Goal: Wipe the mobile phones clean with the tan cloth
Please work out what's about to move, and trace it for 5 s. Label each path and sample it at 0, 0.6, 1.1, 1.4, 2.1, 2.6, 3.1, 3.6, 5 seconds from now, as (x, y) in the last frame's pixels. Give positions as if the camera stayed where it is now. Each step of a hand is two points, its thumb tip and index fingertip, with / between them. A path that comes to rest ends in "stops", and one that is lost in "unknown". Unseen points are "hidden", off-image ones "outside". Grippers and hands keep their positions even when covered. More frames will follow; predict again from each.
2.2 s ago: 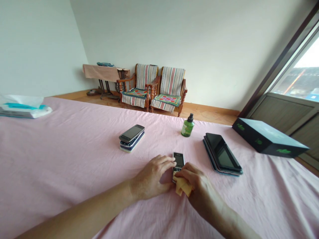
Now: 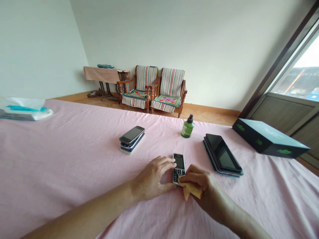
silver keypad mobile phone: (179, 169) (179, 172) (178, 173) (177, 167) (176, 168) (170, 162) (178, 170) (178, 170) (181, 167)
tan cleaning cloth: (191, 191) (183, 164) (180, 171) (184, 190) (191, 178) (192, 178) (198, 175) (196, 170) (177, 192)
left hand: (179, 188)/(180, 168) (178, 188)/(181, 168) (172, 186)/(176, 168) (171, 184)/(175, 172) (176, 185)/(181, 173) (165, 168)/(168, 165) (169, 176)/(176, 175) (169, 177)/(177, 177) (166, 178)/(175, 164)
right hand: (185, 181)/(179, 190) (183, 162)/(177, 163) (177, 167)/(172, 169) (178, 185)/(170, 187) (186, 175)/(183, 177) (189, 168)/(187, 168) (197, 164)/(194, 161) (194, 165)/(187, 160) (172, 184)/(163, 181)

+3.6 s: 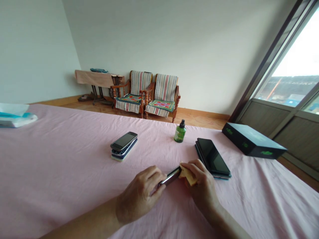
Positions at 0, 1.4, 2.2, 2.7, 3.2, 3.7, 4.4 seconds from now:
tan cleaning cloth: (188, 175) (169, 200) (188, 175) (189, 174) (189, 175) (188, 176) (188, 174)
left hand: (161, 184)/(170, 184) (158, 185)/(167, 170) (158, 181)/(168, 177) (158, 178)/(167, 173) (158, 179)/(168, 174) stops
right hand: (186, 171)/(179, 166) (164, 192)/(155, 189) (185, 171)/(180, 168) (184, 168)/(180, 168) (186, 168)/(181, 165) (187, 175)/(183, 180) (185, 172)/(179, 171)

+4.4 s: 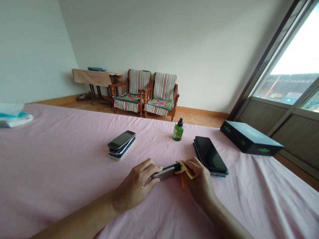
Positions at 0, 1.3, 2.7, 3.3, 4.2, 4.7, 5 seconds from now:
silver keypad mobile phone: (166, 173) (161, 164) (163, 175) (164, 176) (165, 178) (164, 178) (162, 178)
tan cleaning cloth: (185, 171) (182, 174) (182, 173) (183, 175) (190, 171) (184, 176) (178, 177)
left hand: (156, 178)/(164, 174) (154, 163)/(154, 160) (160, 180)/(166, 182) (159, 185)/(164, 188) (160, 186)/(166, 188) (161, 185)/(163, 190) (161, 185)/(163, 190)
right hand: (183, 170)/(176, 169) (176, 168)/(174, 171) (179, 169)/(177, 170) (178, 167)/(175, 168) (187, 166)/(182, 164) (180, 172)/(174, 171) (176, 177)/(174, 167)

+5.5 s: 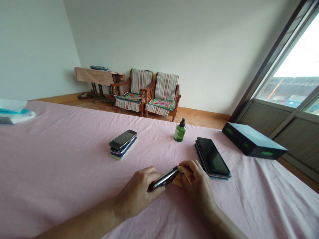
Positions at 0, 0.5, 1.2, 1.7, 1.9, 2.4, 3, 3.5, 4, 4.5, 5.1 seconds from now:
tan cleaning cloth: (182, 176) (182, 174) (187, 173) (184, 177) (177, 183) (185, 175) (182, 179) (176, 186) (167, 196) (170, 198) (182, 186)
left hand: (162, 186)/(166, 189) (163, 185)/(163, 190) (161, 187)/(167, 188) (163, 186)/(164, 191) (163, 185)/(162, 192) (163, 186)/(166, 190) (161, 187)/(164, 192) (161, 188)/(159, 193) stops
right hand: (183, 173)/(179, 168) (182, 168)/(177, 163) (186, 168)/(184, 164) (187, 176)/(177, 171) (184, 183)/(170, 173) (184, 172)/(177, 169) (185, 178)/(174, 167) (181, 186)/(168, 172) (172, 194)/(159, 177) (176, 192)/(163, 178) (184, 184)/(174, 175)

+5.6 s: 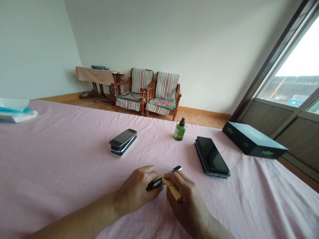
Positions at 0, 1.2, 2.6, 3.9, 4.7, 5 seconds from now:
silver keypad mobile phone: (160, 180) (161, 182) (170, 176) (162, 175) stops
tan cleaning cloth: (172, 189) (175, 187) (170, 198) (169, 199) (173, 199) (173, 198)
left hand: (161, 186)/(157, 191) (163, 186)/(158, 193) (168, 186)/(166, 189) (163, 179)/(168, 170) stops
right hand: (173, 188)/(164, 182) (174, 190)/(163, 186) (170, 194)/(161, 181) (169, 197)/(162, 180) (174, 196)/(165, 176) (172, 192)/(163, 176)

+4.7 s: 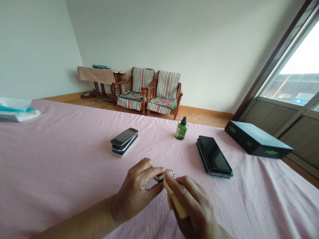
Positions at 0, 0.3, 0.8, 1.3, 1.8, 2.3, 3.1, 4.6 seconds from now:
tan cleaning cloth: (174, 199) (174, 198) (182, 192) (179, 192) (184, 192) (183, 192) (184, 184) (174, 191)
left hand: (165, 180)/(169, 171) (165, 179)/(168, 170) (166, 180)/(169, 171) (166, 181)/(169, 171) (163, 176)/(166, 167) (158, 171)/(161, 164) (161, 176)/(167, 160) (160, 173)/(166, 157)
right hand: (175, 195)/(166, 176) (173, 192)/(164, 176) (177, 188)/(170, 172) (177, 190)/(170, 173) (181, 185)/(174, 169) (180, 187)/(173, 171) (183, 182)/(177, 165) (176, 187)/(165, 172)

